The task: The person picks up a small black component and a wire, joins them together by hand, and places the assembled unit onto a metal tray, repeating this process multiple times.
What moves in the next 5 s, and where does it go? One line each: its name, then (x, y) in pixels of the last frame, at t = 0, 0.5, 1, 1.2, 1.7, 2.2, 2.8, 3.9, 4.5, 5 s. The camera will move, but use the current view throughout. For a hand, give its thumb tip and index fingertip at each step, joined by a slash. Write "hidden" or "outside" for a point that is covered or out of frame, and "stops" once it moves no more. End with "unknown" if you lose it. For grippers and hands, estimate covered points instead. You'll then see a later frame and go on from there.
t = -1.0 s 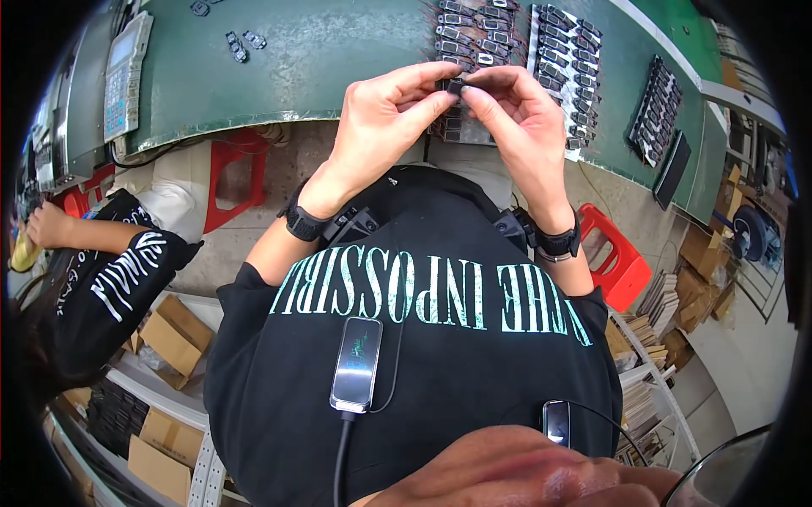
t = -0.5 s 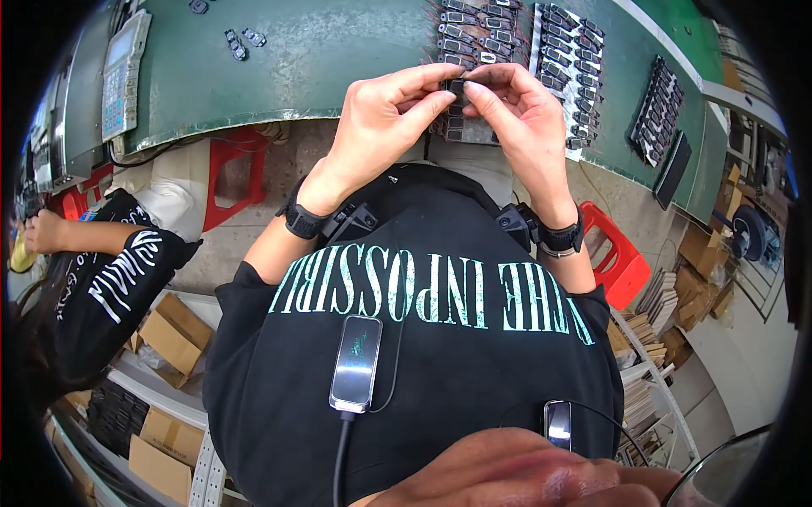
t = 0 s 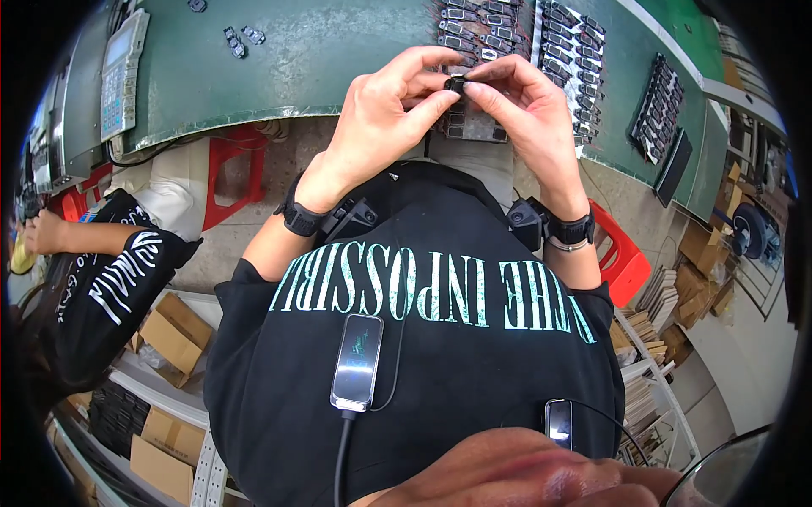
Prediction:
black plastic housing: (454, 84) (448, 89) (395, 56) (394, 51) (455, 72) hidden hidden hidden hidden hidden
black plastic housing: (252, 34) (252, 34) (252, 34) (252, 34) (252, 34) (239, 41) (283, 42) (437, 79) (434, 78) (428, 76)
small black wired component: hidden hidden hidden hidden (535, 79) (519, 84) (500, 82) (452, 78) (441, 79) (433, 78)
left hand: (451, 94)/(452, 59) (434, 102)/(434, 79) (380, 61)/(384, 53) (383, 59)/(383, 44) (445, 72)/(420, 33) (260, 43)/(250, 47) (295, 49)/(283, 44) (430, 99)/(435, 68) (431, 96)/(438, 66) (416, 80)/(437, 66)
right hand: (475, 88)/(471, 71) (460, 101)/(457, 79) (472, 86)/(470, 71) (476, 84)/(472, 67) (539, 88)/(538, 65) (531, 92)/(534, 74) (515, 92)/(520, 73) (468, 82)/(463, 68) (456, 81)/(452, 71) (453, 84)/(450, 70)

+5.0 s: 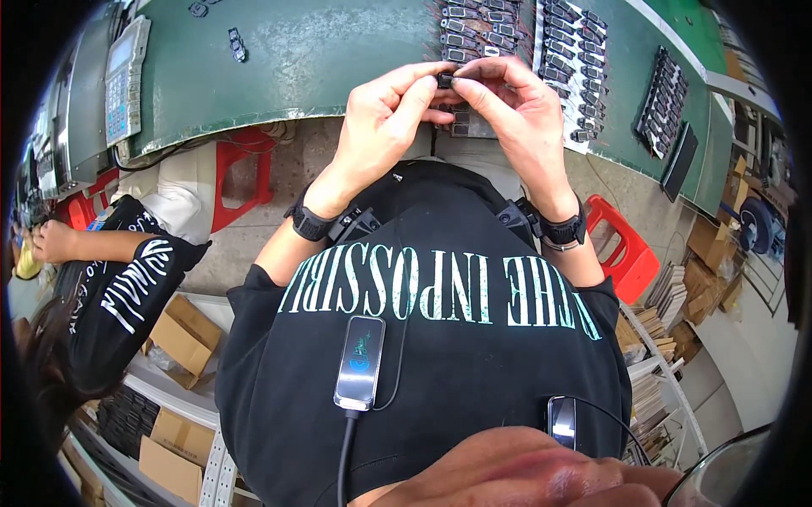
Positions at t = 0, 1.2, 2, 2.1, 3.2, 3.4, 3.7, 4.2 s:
black plastic housing: (444, 80) (338, 44) (459, 89) (459, 86) hidden hidden hidden hidden
black plastic housing: (236, 44) (236, 44) (236, 44) (236, 44) (298, 42) (290, 40) (278, 43) (266, 48)
small black wired component: (447, 80) (344, 42) (464, 88) (464, 84) hidden hidden hidden hidden
small black wired component: hidden hidden (564, 78) (556, 81) (516, 86) (494, 90) (495, 88) (456, 87)
left hand: (430, 82)/(450, 67) (325, 48)/(337, 43) (451, 84)/(445, 77) (456, 85)/(446, 76) (289, 57)/(282, 50) (282, 54)/(285, 42) (268, 58)/(267, 47) (435, 102)/(444, 78)
right hand: (467, 86)/(463, 71) (485, 94)/(481, 79) (565, 87)/(566, 71) (562, 91)/(565, 72) (527, 98)/(527, 78) (505, 101)/(506, 80) (506, 101)/(507, 81) (474, 88)/(467, 75)

